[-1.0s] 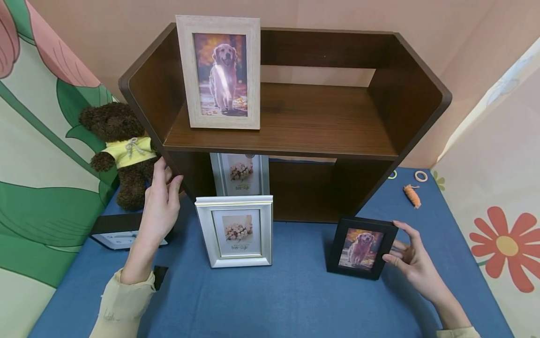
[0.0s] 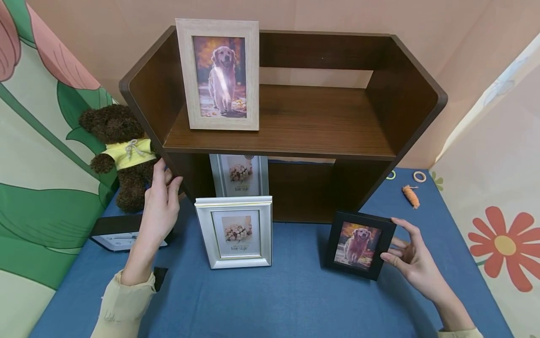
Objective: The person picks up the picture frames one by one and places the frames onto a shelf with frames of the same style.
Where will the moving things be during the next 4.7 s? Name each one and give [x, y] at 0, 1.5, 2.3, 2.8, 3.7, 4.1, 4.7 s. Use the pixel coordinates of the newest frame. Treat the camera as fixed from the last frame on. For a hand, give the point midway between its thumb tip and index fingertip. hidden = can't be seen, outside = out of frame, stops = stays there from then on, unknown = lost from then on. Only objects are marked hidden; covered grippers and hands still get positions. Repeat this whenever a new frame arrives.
black picture frame with dog photo: [359, 246] [349, 241] [350, 229] [349, 221] [352, 206] [355, 199] [354, 186]
right hand: [384, 235] [380, 228] [382, 218] [383, 209] [390, 190] [396, 181] [399, 167]

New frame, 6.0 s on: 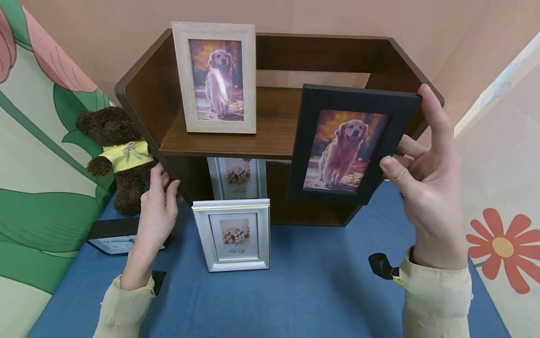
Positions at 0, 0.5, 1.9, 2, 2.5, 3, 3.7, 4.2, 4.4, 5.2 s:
black picture frame with dog photo: [348, 149] [349, 126] [333, 92] [333, 92] [331, 89] [328, 86] stops
right hand: [398, 126] [401, 101] [376, 64] [377, 64] [372, 61] [369, 60] [367, 63] [364, 65] [364, 65] [370, 80]

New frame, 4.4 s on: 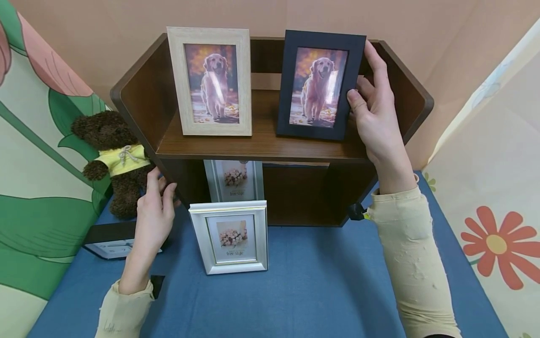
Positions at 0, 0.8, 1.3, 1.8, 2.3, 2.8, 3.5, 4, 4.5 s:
right hand: [353, 65] [360, 79] [360, 113] [344, 150] [320, 178] [305, 197] [278, 222] [265, 234] [259, 240]

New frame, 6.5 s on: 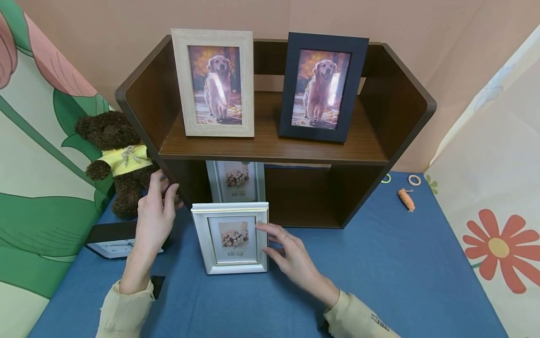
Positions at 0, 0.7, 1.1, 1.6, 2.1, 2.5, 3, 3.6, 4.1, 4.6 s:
silver picture frame with flower photo: [234, 238] [240, 238] [244, 237] [252, 235] [260, 229] [263, 226] [274, 217] [290, 201] [297, 194] [299, 187]
right hand: [256, 239] [263, 238] [267, 237] [276, 234] [285, 229] [288, 226] [298, 217] [313, 200] [319, 191] [321, 185]

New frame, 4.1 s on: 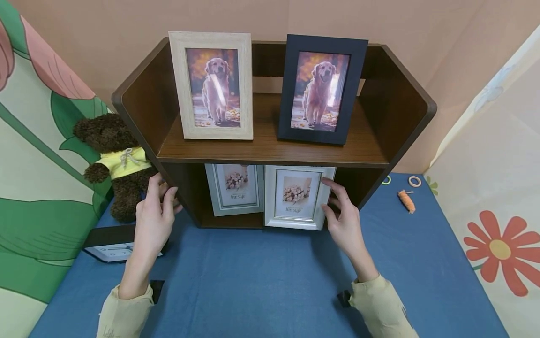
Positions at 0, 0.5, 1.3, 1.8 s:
silver picture frame with flower photo: [296, 196] [298, 189] [300, 184] [301, 183]
right hand: [319, 193] [321, 187] [322, 181] [322, 180]

